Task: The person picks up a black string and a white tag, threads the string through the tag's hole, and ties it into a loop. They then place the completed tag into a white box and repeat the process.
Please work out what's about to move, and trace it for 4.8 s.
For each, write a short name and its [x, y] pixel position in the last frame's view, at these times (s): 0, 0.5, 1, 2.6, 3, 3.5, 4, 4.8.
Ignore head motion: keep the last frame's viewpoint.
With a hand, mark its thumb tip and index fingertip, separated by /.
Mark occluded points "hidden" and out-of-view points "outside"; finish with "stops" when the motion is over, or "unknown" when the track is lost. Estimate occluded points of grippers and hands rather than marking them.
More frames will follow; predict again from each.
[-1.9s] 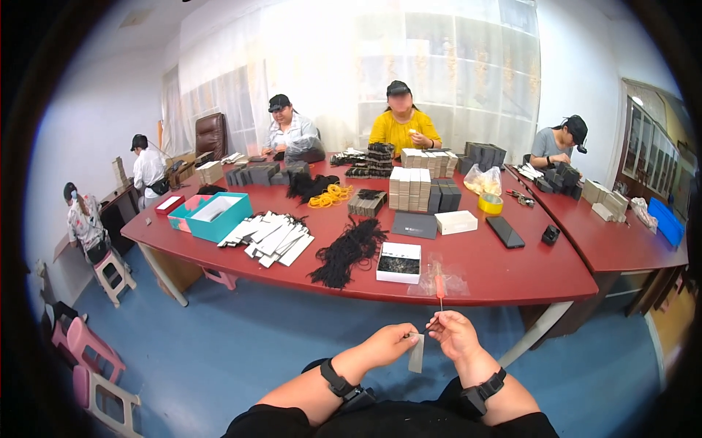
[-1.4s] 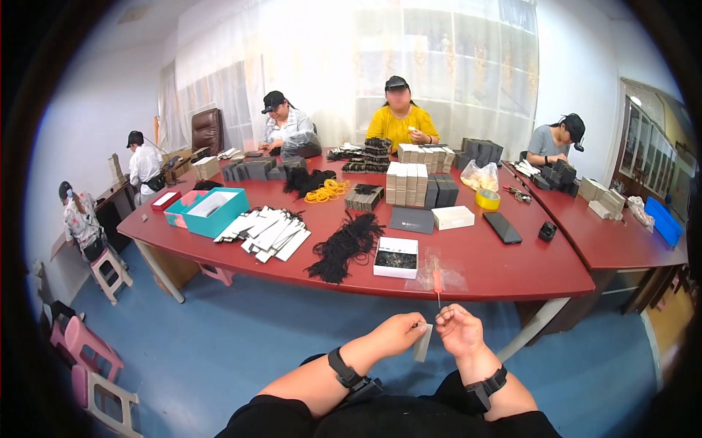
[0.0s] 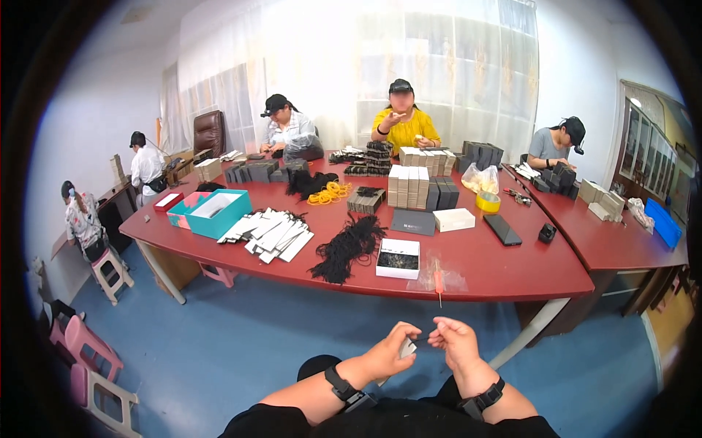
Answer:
white paper tag: hidden hidden hidden hidden [453, 232] [452, 233] [452, 231] [471, 300]
black paper tag: hidden hidden hidden hidden [404, 234] [405, 233] [406, 221] [435, 324]
left hand: [414, 355]/[422, 330] [409, 352]/[416, 325] [316, 238]/[311, 223] [376, 236]/[378, 226] [382, 236]/[384, 226] [383, 236]/[384, 225] [390, 218]/[392, 217] [432, 314]/[433, 307]
right hand: [441, 324]/[435, 320] [478, 306]/[472, 298] [469, 238]/[467, 233] [452, 234]/[448, 229] [456, 235]/[455, 230] [457, 236]/[456, 231] [458, 236]/[458, 231] [469, 300]/[473, 298]

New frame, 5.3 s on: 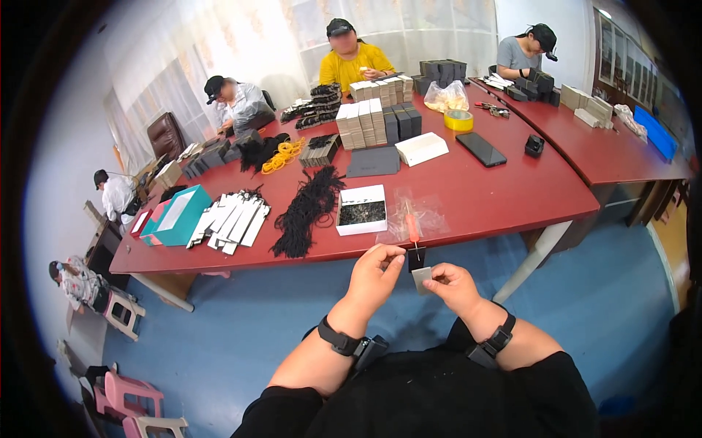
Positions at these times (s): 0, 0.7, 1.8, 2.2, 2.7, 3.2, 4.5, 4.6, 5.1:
white paper tag: [423, 280] [416, 265] [413, 260] stops
black string: hidden hidden [284, 181] [273, 185] [293, 168] [382, 194] [409, 277] [412, 279] [404, 283]
left hand: [403, 262]/[404, 254] [407, 256]/[398, 248] [287, 121]/[286, 127] [283, 123]/[281, 125] [280, 133]/[282, 127] [359, 173]/[365, 160] [387, 277]/[382, 281] [392, 281]/[386, 285] [405, 287]/[397, 284]
right hand: [425, 280]/[427, 278] [423, 268]/[432, 266] [449, 195]/[450, 201] [447, 192]/[448, 199] [439, 195]/[440, 198] [411, 208]/[409, 169] [433, 279]/[433, 280] [433, 288]/[428, 283] [406, 292]/[399, 286]

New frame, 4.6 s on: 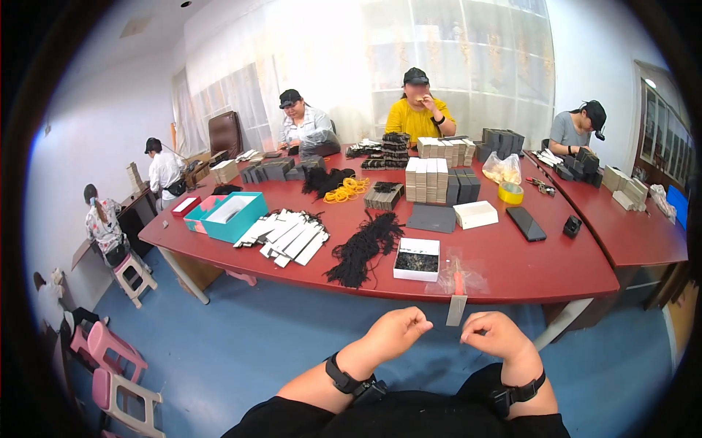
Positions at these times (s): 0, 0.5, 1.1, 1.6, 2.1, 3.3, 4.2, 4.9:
black string: [448, 328] [440, 330] [479, 264] [477, 265] [479, 271] [440, 293] [446, 326] [460, 299]
small safety pin: hidden hidden hidden [418, 259] [425, 255] [438, 292] [447, 299] hidden
left hand: [430, 327]/[423, 329] [440, 334]/[433, 330] [417, 264]/[411, 257] [415, 262]/[410, 261] [422, 259]/[418, 258] [439, 300]/[436, 296] [444, 313]/[449, 303] [428, 321]/[432, 315]
right hand: [463, 339]/[460, 335] [441, 338]/[434, 333] [479, 262]/[479, 263] [479, 264]/[478, 265] [480, 268]/[479, 269] [443, 297]/[443, 290] [454, 298]/[451, 299] [469, 300]/[465, 301]

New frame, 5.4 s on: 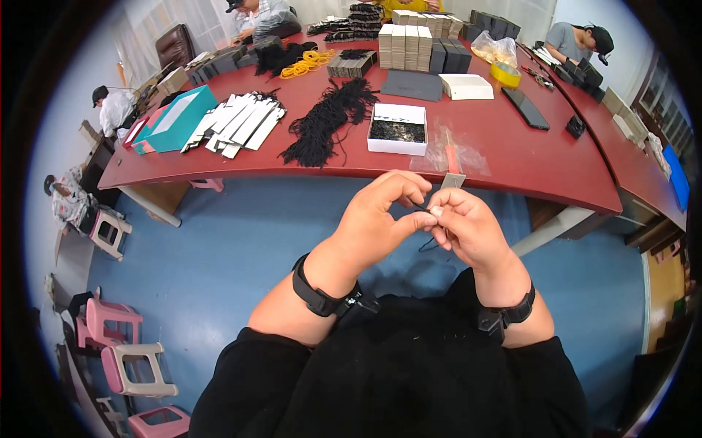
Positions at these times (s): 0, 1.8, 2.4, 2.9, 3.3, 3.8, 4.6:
black string: [428, 224] [439, 230] [430, 206] [428, 210] [427, 200] [425, 212] [425, 168]
left hand: [430, 219]/[426, 198] [426, 214]/[426, 209] [423, 200]/[419, 206] [420, 197]/[413, 209] [423, 210]/[421, 182] [423, 218]/[416, 218] [420, 172]/[417, 167]
right hand: [437, 205]/[434, 212] [439, 207]/[434, 208] [436, 205]/[436, 203] [435, 212]/[436, 210] [443, 204]/[445, 202] [434, 213]/[435, 209] [427, 174]/[415, 171]

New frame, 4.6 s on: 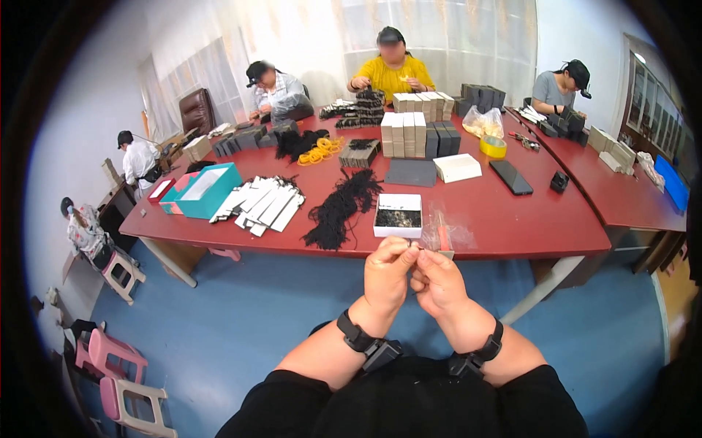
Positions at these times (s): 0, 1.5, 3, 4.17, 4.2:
white paper tag: [446, 256] [446, 256] [446, 256] [437, 267] [437, 269]
black string: [419, 250] [423, 268] [409, 275] [422, 282] [421, 282]
left hand: [415, 253]/[412, 250] [417, 275]/[416, 268] [398, 269]/[395, 271] [406, 298]/[402, 294] [405, 297]/[402, 293]
right hand: [421, 254]/[412, 252] [425, 268]/[425, 269] [422, 282]/[416, 280] [437, 273]/[438, 265] [436, 274]/[437, 269]

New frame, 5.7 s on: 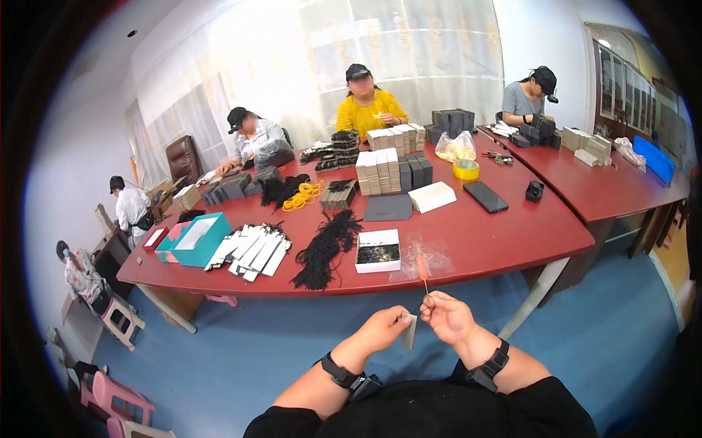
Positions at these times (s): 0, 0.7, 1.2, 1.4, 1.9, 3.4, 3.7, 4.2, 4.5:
left hand: [409, 319]/[410, 321] [415, 324]/[417, 317] [420, 325]/[425, 304] [424, 329]/[425, 299] [424, 340]/[431, 310] [295, 241]/[287, 224] [359, 223]/[358, 213] [367, 226]/[367, 214] [361, 215]/[358, 210]
right hand: [434, 298]/[430, 302] [425, 321]/[415, 317] [422, 328]/[415, 326] [424, 324]/[417, 321] [433, 309]/[430, 309] [453, 244]/[451, 247] [442, 202]/[443, 195] [442, 212]/[434, 202] [439, 211]/[433, 204]

